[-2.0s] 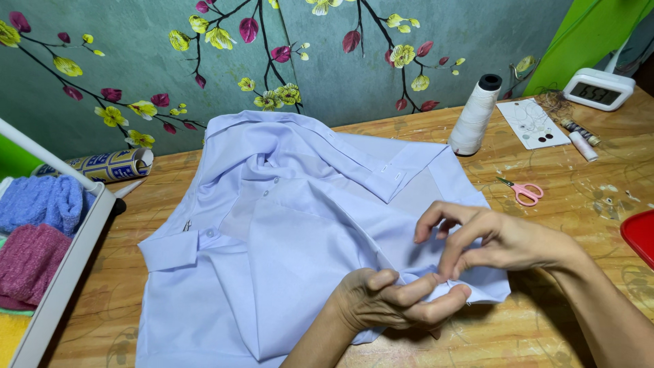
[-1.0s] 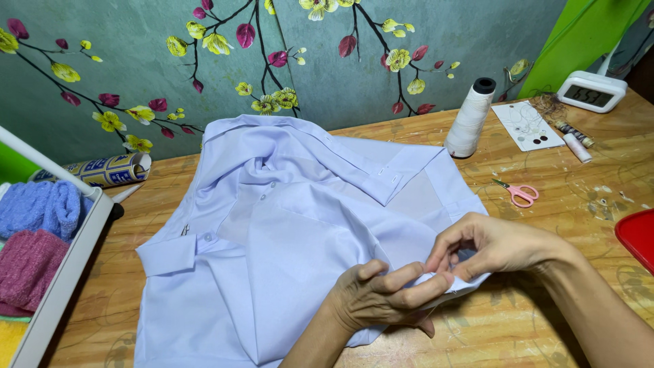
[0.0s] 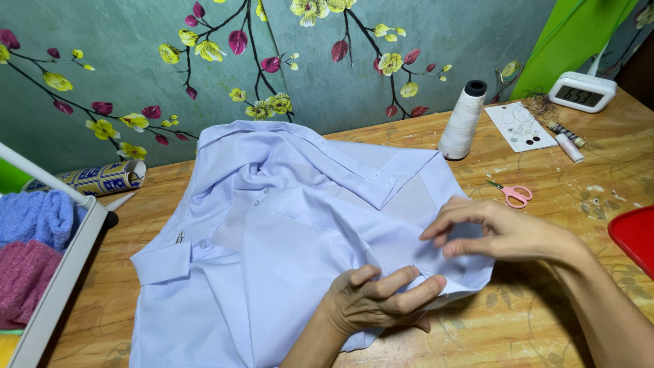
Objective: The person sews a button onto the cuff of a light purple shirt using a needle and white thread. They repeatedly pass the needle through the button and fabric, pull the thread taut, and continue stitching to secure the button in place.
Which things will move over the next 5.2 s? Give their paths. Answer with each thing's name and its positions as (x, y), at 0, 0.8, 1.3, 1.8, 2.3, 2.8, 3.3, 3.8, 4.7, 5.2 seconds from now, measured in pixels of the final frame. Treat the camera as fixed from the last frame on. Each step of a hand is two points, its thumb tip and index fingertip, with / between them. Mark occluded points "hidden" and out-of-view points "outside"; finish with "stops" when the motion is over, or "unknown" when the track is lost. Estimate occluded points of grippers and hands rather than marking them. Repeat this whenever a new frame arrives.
needle with white thread: (439, 247) (444, 234) (429, 219) (486, 183) (497, 168) (513, 163) (427, 207) (415, 248) (412, 238) hidden
left hand: (441, 329)/(438, 287) (439, 314)/(431, 274) (415, 266)/(398, 252) (395, 242)/(379, 225) (396, 247)/(395, 235) (386, 243)/(377, 222) (403, 256)/(401, 239) (402, 278)/(406, 270) (400, 256)/(392, 231) (397, 259)/(395, 228)
right hand: (447, 262)/(427, 249) (462, 225)/(462, 221) (436, 209)/(436, 213) (491, 157)/(493, 159) (502, 154)/(502, 152) (514, 153)/(519, 151) (442, 210)/(435, 203) (439, 241)/(421, 237) (415, 241)/(413, 243) (417, 241)/(414, 246)

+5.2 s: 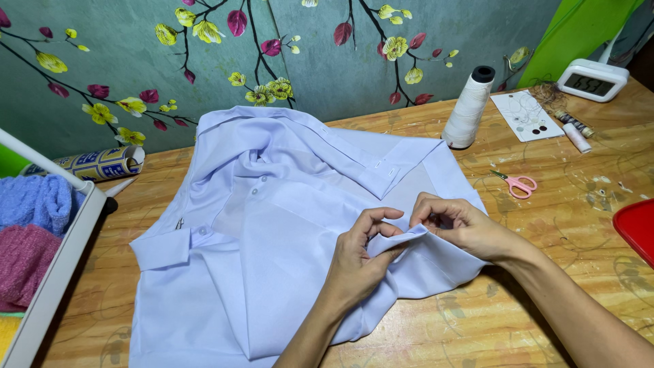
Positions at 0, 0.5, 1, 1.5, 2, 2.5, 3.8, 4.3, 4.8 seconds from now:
left hand: (401, 249)/(399, 217) (399, 250)/(394, 224) (385, 230)/(396, 223) (399, 240)/(396, 211) (401, 245)/(397, 220) (400, 246)/(397, 219) (400, 243)/(392, 215) (401, 267)/(408, 254) (406, 283)/(407, 274)
right hand: (421, 231)/(418, 236) (422, 243)/(418, 239) (422, 245)/(412, 235) (422, 248)/(414, 244) (426, 251)/(418, 244) (423, 258)/(414, 248) (429, 242)/(421, 240) (448, 221)/(442, 216) (445, 243)/(434, 238)

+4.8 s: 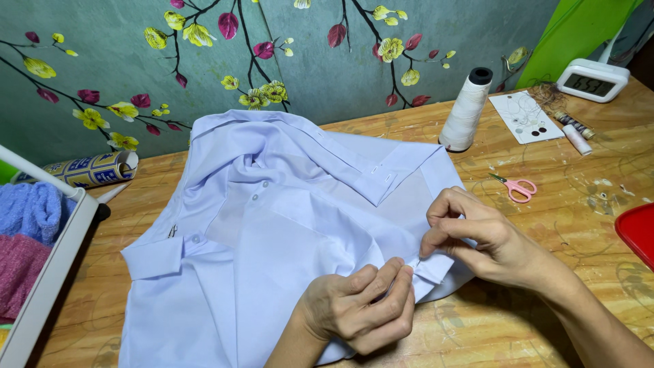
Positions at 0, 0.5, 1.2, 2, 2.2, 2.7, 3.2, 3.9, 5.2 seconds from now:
light purple shirt: (287, 239) (284, 240) (283, 243) (282, 244) (280, 244) (278, 240) (272, 249) (276, 243) (282, 245)
needle with white thread: (418, 263) (414, 260) hidden hidden hidden hidden (425, 231) (407, 268) (405, 258)
left hand: (400, 299)/(401, 290) (401, 290)/(398, 286) (403, 270)/(379, 238) (378, 244)/(377, 248) (397, 258)/(387, 246) (388, 252)/(377, 238) (389, 272)/(395, 265) (382, 287)/(386, 284) (391, 282)/(390, 264)
right hand: (441, 254)/(429, 249) (439, 252)/(427, 249) (427, 254)/(423, 254) (414, 252)/(405, 240) (415, 253)/(407, 240) (429, 222)/(428, 218) (431, 220)/(443, 217) (432, 260)/(416, 256) (417, 258)/(415, 259)

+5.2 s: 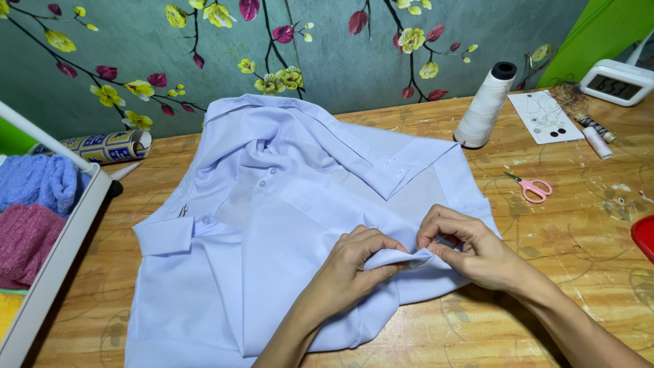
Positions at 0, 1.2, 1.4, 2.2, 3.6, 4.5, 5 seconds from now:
light purple shirt: (293, 229) (291, 231) (293, 230) (288, 241) stops
needle with white thread: (416, 250) (407, 234) (406, 231) (481, 174) (422, 219) (396, 231) (398, 233)
left hand: (401, 273)/(402, 255) (400, 254)/(400, 250) (395, 233)/(393, 233) (395, 248)/(399, 235) (397, 241)/(394, 222) (387, 233)/(384, 222) (384, 235)/(383, 221)
right hand: (428, 252)/(426, 252) (426, 240)/(421, 231) (422, 238)/(421, 219) (476, 182)/(469, 180) (437, 224)/(435, 216) (421, 249)/(408, 229) (411, 244)/(413, 234)

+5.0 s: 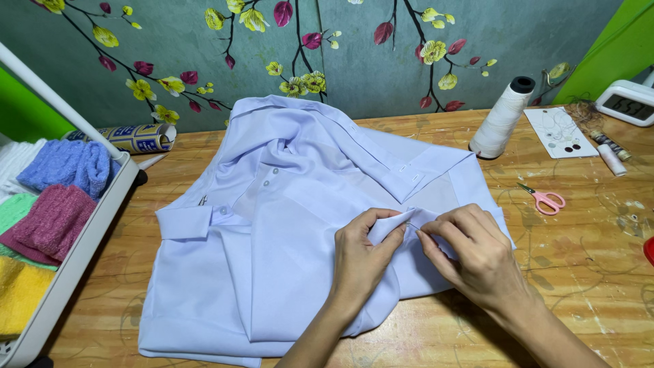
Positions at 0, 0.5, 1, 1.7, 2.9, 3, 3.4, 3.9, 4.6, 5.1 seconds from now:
needle with white thread: (414, 227) (435, 235) (508, 171) (533, 166) (440, 248) (439, 248) (437, 250) (437, 257) hidden hidden
left hand: (401, 229)/(400, 216) (423, 261)/(431, 254) (415, 252)/(428, 236) (413, 233)/(411, 217) (422, 267)/(428, 261) (423, 268)/(427, 261) (424, 267)/(428, 262) (418, 266)/(410, 241) (423, 262)/(399, 224) (416, 256)/(392, 221)
right hand: (426, 239)/(429, 228) (447, 230)/(439, 226) (498, 180)/(496, 181) (539, 167)/(540, 160) (465, 244)/(449, 237) (465, 245)/(448, 238) (470, 245)/(447, 239) (462, 250)/(445, 248) (445, 251)/(441, 251) (437, 256)/(433, 252)

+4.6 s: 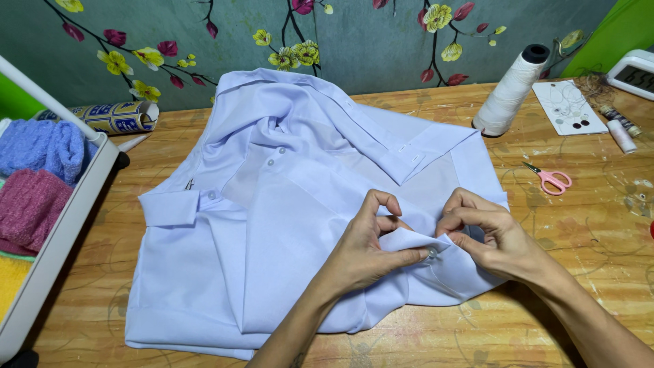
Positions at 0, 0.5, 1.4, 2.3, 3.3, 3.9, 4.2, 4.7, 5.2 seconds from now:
light purple shirt: (300, 211) (300, 211) (294, 211) (299, 209) (298, 213) (289, 204) (285, 196) stops
needle with white thread: hidden hidden (436, 237) (432, 248) (459, 237) (439, 183) (441, 181) stops
left hand: (424, 254)/(399, 214) (417, 247)/(390, 210) (414, 263)/(416, 254) (418, 269)/(411, 266) (415, 246)/(392, 210) (400, 184)/(382, 157) (403, 192)/(387, 160) (403, 189)/(393, 158) (405, 190)/(399, 159)
right hand: (446, 240)/(442, 240) (437, 245)/(434, 241) (457, 238)/(444, 228) (463, 243)/(442, 237) (432, 241)/(430, 240) (416, 184)/(413, 180) (419, 184)/(416, 185) stops

